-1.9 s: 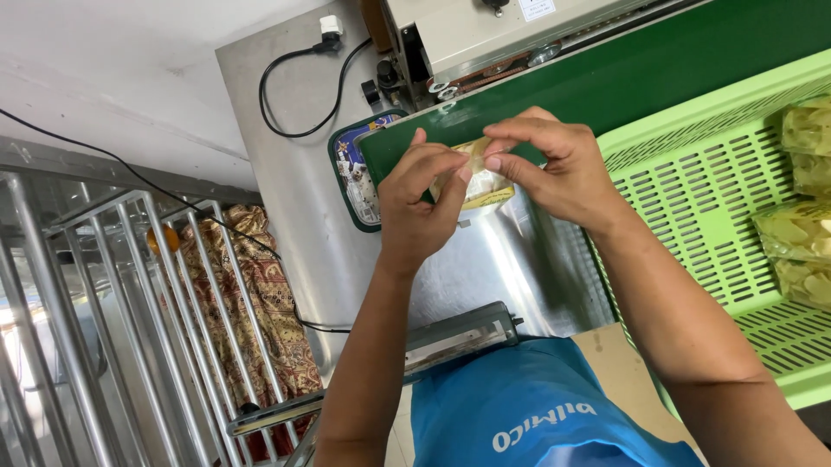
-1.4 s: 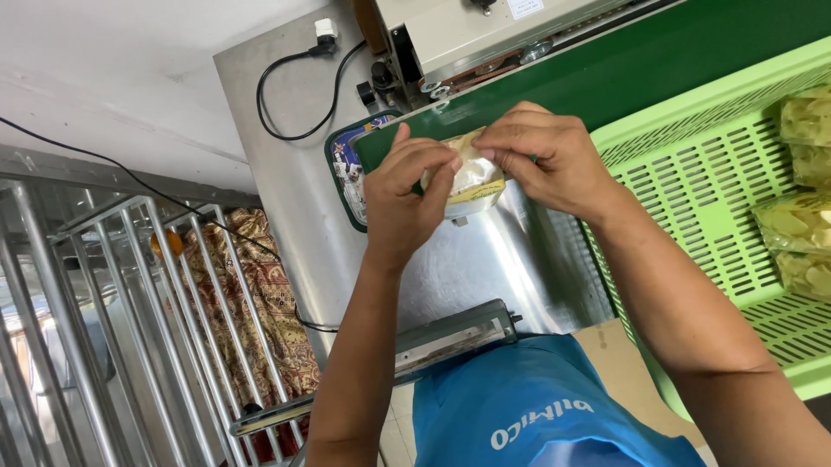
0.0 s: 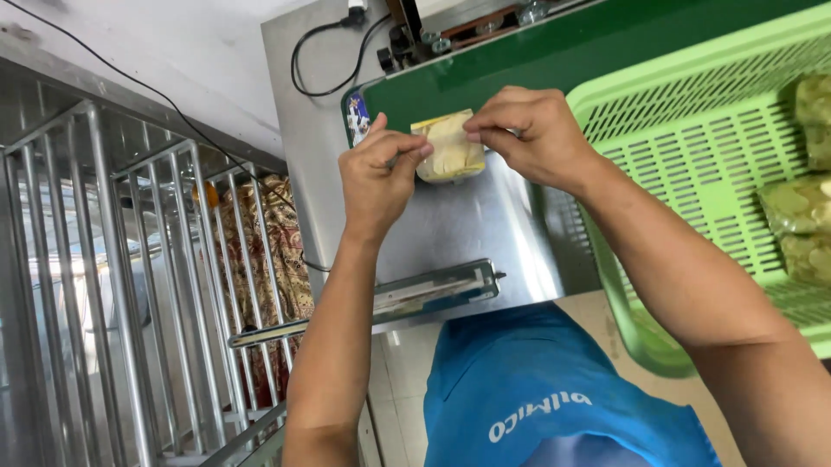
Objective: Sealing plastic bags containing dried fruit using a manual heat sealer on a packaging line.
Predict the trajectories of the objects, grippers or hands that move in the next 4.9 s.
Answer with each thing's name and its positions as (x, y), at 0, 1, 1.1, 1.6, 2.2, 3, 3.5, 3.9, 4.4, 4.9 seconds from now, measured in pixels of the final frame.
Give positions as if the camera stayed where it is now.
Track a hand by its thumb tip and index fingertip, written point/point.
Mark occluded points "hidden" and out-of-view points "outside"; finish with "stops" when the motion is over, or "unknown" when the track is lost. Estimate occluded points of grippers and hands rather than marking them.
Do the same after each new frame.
yellow bag of taro chips: (448, 147) (418, 241) (420, 243) (415, 257) (414, 259) (413, 253) (420, 248) (416, 249) stops
heat sealer lever arm: (279, 332) (279, 332) (279, 332) (279, 332) (279, 332) (279, 332) (279, 332) (260, 339) (406, 312) (421, 302)
left hand: (432, 146)/(427, 142) (418, 281)/(420, 286) (423, 284)/(425, 289) (414, 311)/(421, 305) (426, 326)/(427, 309) (435, 330)/(434, 303) (444, 330)/(441, 314) (440, 329)/(439, 307) stops
right hand: (467, 133)/(463, 132) (449, 276)/(446, 280) (453, 279)/(450, 283) (446, 299)/(443, 300) (448, 301)/(442, 299) (453, 302)/(449, 301) (353, 333)/(340, 324) (303, 339)/(283, 324) (427, 282)/(441, 279) (445, 265)/(460, 269)

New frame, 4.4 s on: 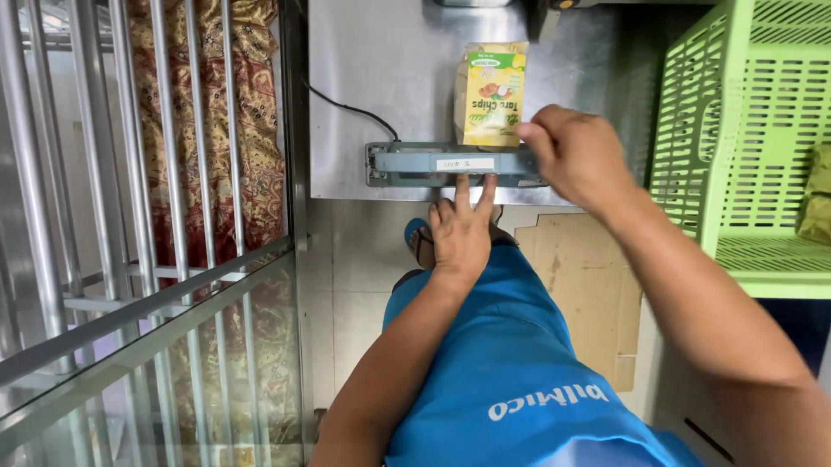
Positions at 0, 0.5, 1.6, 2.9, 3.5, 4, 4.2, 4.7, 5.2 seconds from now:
heat sealer lever arm: (474, 163) (473, 164) (469, 163) (471, 163) (249, 158) (289, 166) stops
left hand: (476, 208)/(492, 177) (478, 210)/(492, 176) (475, 208)/(491, 174) (480, 208)/(490, 174) (468, 214)/(473, 205) (476, 238)/(482, 189) (476, 166)/(457, 137) (536, 96)/(463, 61) (495, 86)/(453, 63)
right hand: (522, 127)/(528, 134) (528, 121)/(534, 135) (533, 119)/(533, 136) (534, 121)/(534, 134) (275, 198)/(243, 138) (416, 159)/(396, 148) (513, 166)/(507, 160) (511, 167)/(508, 170) (517, 155)/(505, 159)

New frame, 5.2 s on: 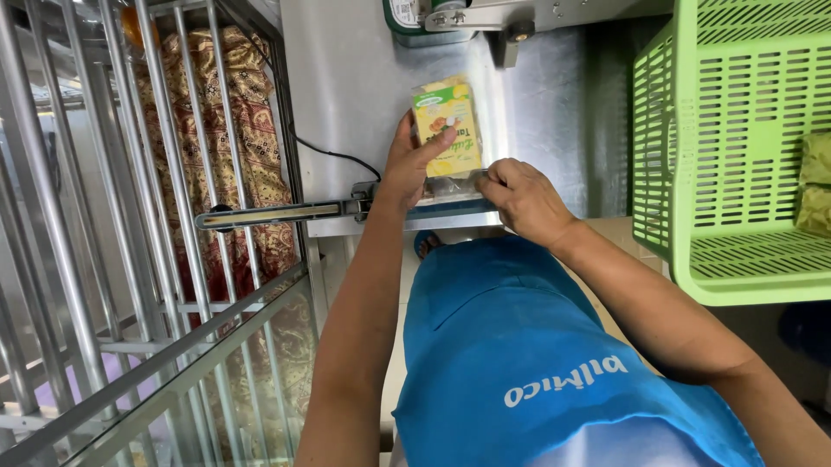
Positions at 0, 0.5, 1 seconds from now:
yellow bag of taro chips: (448, 130) (394, 150) outside
left hand: (457, 129)/(422, 104) (407, 178)/(338, 100) unknown
right hand: (491, 185)/(481, 190) (466, 233)/(459, 200) (421, 305)/(411, 291)

